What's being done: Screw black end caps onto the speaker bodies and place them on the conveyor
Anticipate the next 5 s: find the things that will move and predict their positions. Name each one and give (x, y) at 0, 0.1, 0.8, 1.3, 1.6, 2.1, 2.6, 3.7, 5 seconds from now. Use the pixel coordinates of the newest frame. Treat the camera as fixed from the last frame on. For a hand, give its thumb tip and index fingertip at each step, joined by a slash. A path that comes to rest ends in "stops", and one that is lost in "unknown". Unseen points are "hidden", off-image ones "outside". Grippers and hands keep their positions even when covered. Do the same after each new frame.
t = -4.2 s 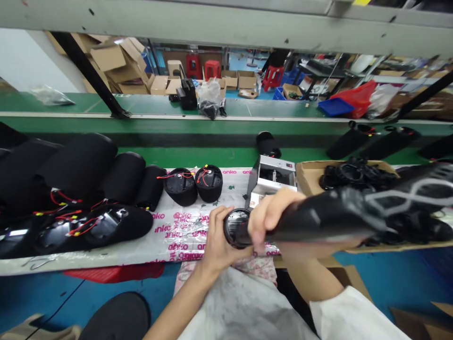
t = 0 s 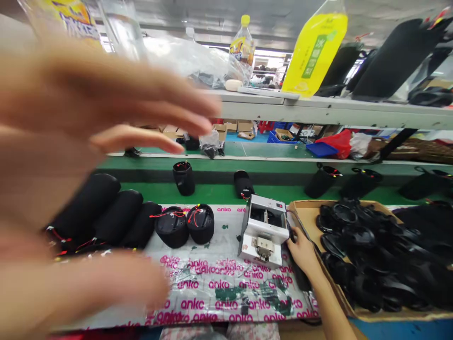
black speaker body with wires: (243, 184) (243, 184) (244, 184) (232, 165) (228, 220) (219, 264) (220, 263) stops
black end cap with strap: hidden hidden hidden (357, 206) (355, 223) (256, 268) (257, 263) (254, 250) (249, 253)
right hand: (282, 228)/(285, 228) (280, 228)/(282, 226) (334, 226)/(332, 225) (350, 197)/(351, 200) (374, 208)/(341, 207) (271, 256)/(249, 252) (274, 254)/(252, 246) (272, 239)/(251, 228) (262, 245)/(242, 230)

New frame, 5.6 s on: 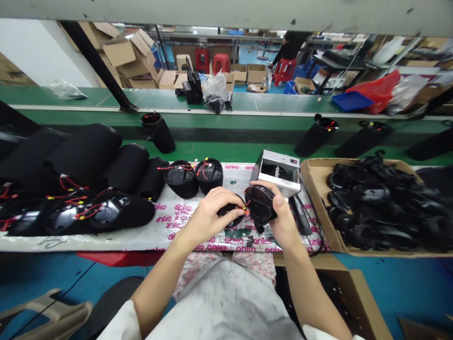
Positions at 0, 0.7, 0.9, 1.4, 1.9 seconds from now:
right hand: (275, 193)/(252, 185) (276, 207)/(259, 185) (269, 202)/(255, 184) stops

